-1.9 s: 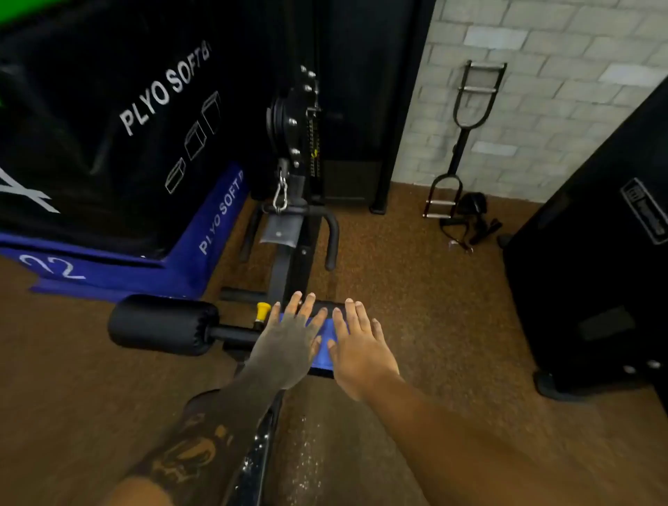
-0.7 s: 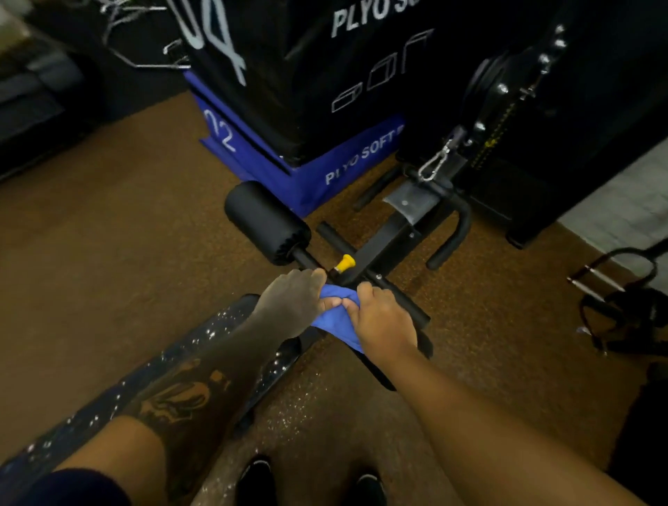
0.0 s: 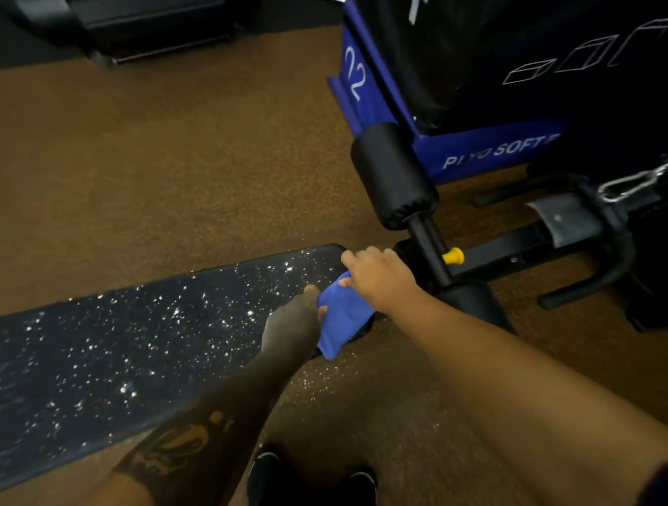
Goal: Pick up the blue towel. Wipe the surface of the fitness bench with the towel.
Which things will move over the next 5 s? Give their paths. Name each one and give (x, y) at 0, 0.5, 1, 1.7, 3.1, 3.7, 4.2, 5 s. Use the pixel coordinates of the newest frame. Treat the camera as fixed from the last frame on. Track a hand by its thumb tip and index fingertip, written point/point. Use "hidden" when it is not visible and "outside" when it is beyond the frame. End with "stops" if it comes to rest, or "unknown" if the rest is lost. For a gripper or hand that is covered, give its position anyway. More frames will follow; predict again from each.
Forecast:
blue towel: (342, 313) (331, 297) (331, 289) (328, 279) (349, 311) (325, 326) (315, 322) (308, 286)
left hand: (324, 305)/(316, 305) (328, 348)/(293, 303) (321, 359)/(280, 294) (315, 356)/(271, 296) (308, 366)/(278, 297) (295, 369)/(269, 296) (298, 368)/(259, 297) (290, 373)/(247, 298)
right hand: (340, 274)/(347, 253) (315, 289)/(350, 261) (313, 294)/(313, 254) (311, 269)/(318, 239) (335, 314)/(348, 285) (312, 344)/(314, 310) (298, 331)/(306, 296) (284, 279)/(288, 247)

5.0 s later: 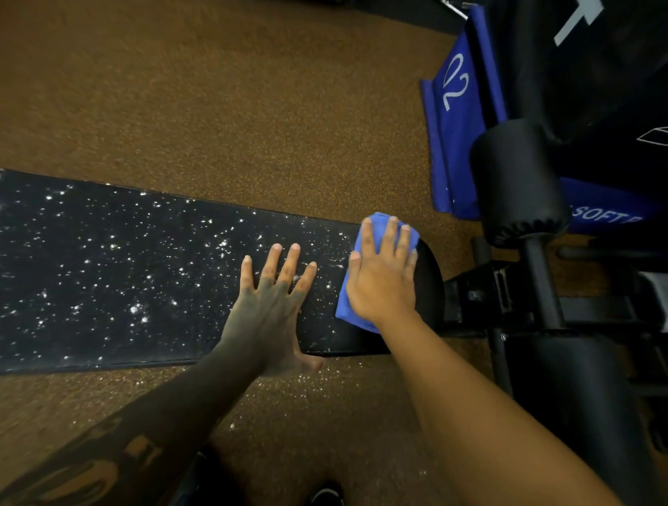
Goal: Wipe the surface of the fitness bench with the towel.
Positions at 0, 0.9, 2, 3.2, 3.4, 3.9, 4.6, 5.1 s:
blue towel: (377, 271) (363, 257) (359, 307) (316, 305) (343, 278) (319, 255) (286, 250) (315, 251)
left hand: (332, 363)/(310, 258) (328, 364)/(296, 252) (307, 364)/(279, 258) (274, 367)/(251, 257) (267, 370)/(251, 257) (260, 368)/(239, 256) stops
right hand: (354, 253)/(369, 220) (351, 243)/(360, 212) (338, 318)/(357, 281) (295, 304)/(306, 263) (328, 267)/(349, 236) (298, 245)/(311, 212) (268, 239)/(274, 205) (297, 242)/(307, 210)

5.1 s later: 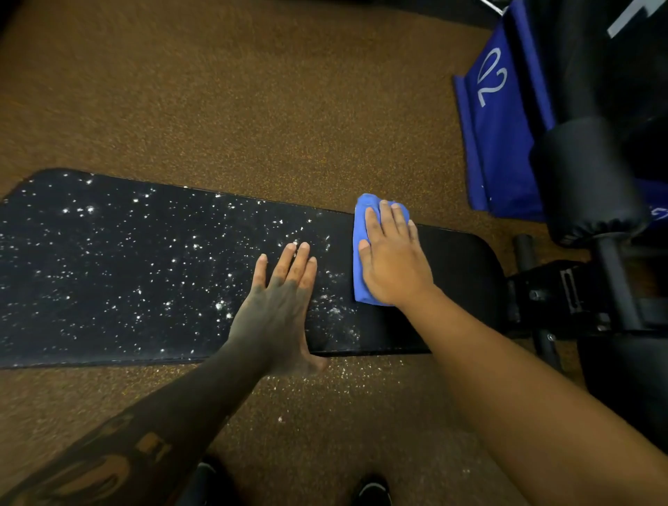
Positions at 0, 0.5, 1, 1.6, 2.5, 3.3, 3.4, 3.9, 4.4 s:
blue towel: (380, 250) (366, 272) (379, 308) (343, 317) (345, 283) (322, 249) (302, 258) (331, 245) (298, 268)
left hand: (339, 362)/(310, 254) (325, 365)/(304, 254) (303, 368)/(296, 255) (295, 367)/(285, 255) (295, 367)/(279, 253) (282, 365)/(252, 246) stops
right hand: (363, 242)/(371, 210) (344, 271)/(354, 234) (364, 312)/(379, 276) (328, 330)/(341, 292) (322, 287)/(341, 251) (295, 230)/(304, 196) (281, 248)/(280, 211) (318, 224)/(334, 196) (283, 261)/(279, 223)

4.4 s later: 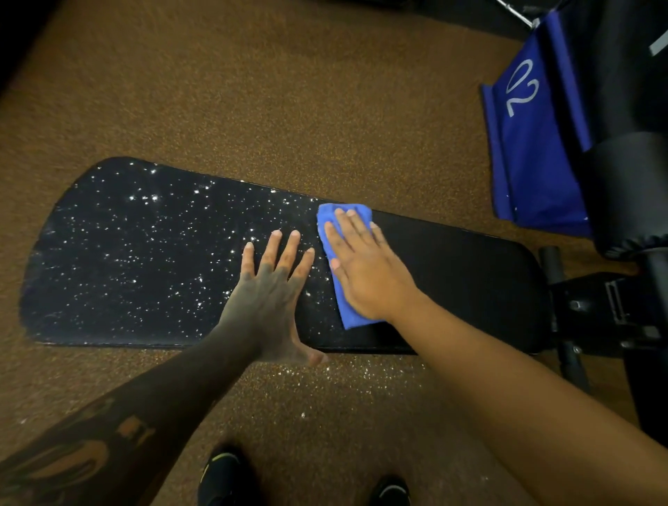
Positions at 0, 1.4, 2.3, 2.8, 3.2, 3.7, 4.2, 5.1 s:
blue towel: (350, 265) (325, 311) (323, 278) (336, 243) (339, 231) (301, 229) (297, 222) (307, 232)
left hand: (333, 361)/(307, 243) (297, 359)/(276, 243) (287, 355)/(265, 232) (283, 357)/(262, 234) (284, 357)/(260, 235) (283, 355)/(256, 232) (260, 358)/(248, 233) (257, 358)/(244, 232)
right hand: (336, 257)/(333, 221) (307, 321)/(314, 279) (311, 255)/(323, 216) (325, 225)/(346, 196) (332, 215)/(355, 189) (286, 217)/(290, 185) (279, 208)/(287, 176) (295, 225)/(301, 191)

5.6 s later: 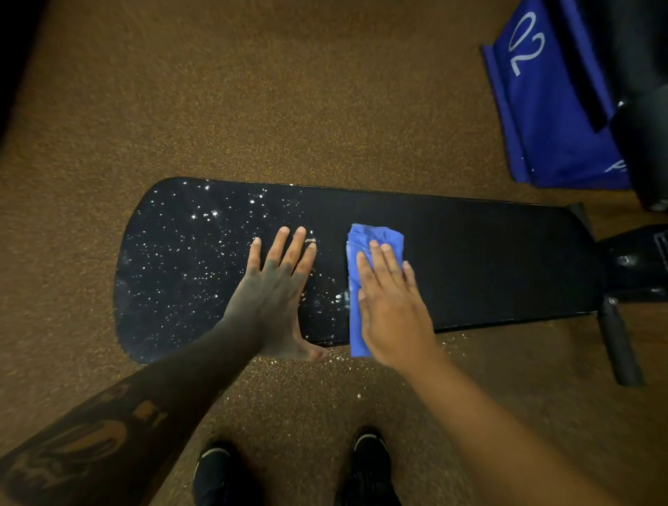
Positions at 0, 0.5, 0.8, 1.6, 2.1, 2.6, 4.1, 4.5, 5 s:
blue towel: (375, 288) (387, 298) (378, 303) (333, 298) (360, 254) (323, 257) (290, 226) (308, 217) (285, 232)
left hand: (334, 357)/(309, 239) (326, 356)/(308, 242) (315, 359)/(300, 244) (308, 357)/(282, 243) (306, 357)/(273, 242) (306, 356)/(266, 243) (294, 354)/(252, 238) (294, 354)/(245, 240) (294, 353)/(244, 239)
right hand: (365, 289)/(366, 252) (377, 306)/(394, 276) (366, 312)/(383, 282) (320, 304)/(329, 266) (348, 247)/(354, 215) (315, 258)/(306, 225) (271, 214)/(259, 183) (304, 200)/(308, 166) (277, 224)/(255, 198)

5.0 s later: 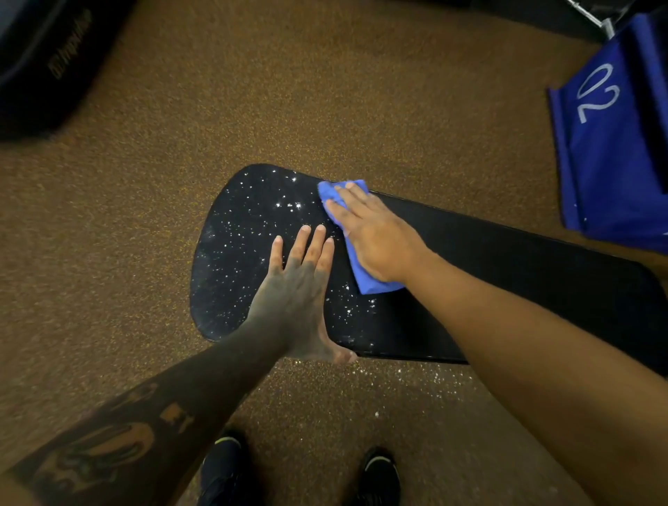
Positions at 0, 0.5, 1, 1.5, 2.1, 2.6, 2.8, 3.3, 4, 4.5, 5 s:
blue towel: (360, 236) (375, 269) (399, 298) (365, 310) (363, 283) (358, 284) (360, 278) (348, 252) (325, 286) (361, 301) (305, 285)
left hand: (362, 359)/(326, 236) (361, 359)/(330, 237) (349, 365)/(333, 241) (343, 362)/(332, 242) (339, 359)/(325, 240) (337, 309)/(317, 231) (303, 286)/(255, 220) (263, 260)/(229, 218) (261, 261)/(228, 219) (259, 260)/(227, 219) (251, 259)/(227, 220)
right hand: (356, 227)/(338, 198) (373, 264)/(360, 226) (388, 288)/(401, 253) (347, 312)/(353, 271) (354, 281)/(358, 243) (342, 286)/(348, 242) (347, 276)/(350, 239) (338, 250)/(344, 216) (324, 295)/(313, 255) (352, 310)/(373, 276) (296, 297)/(304, 254)

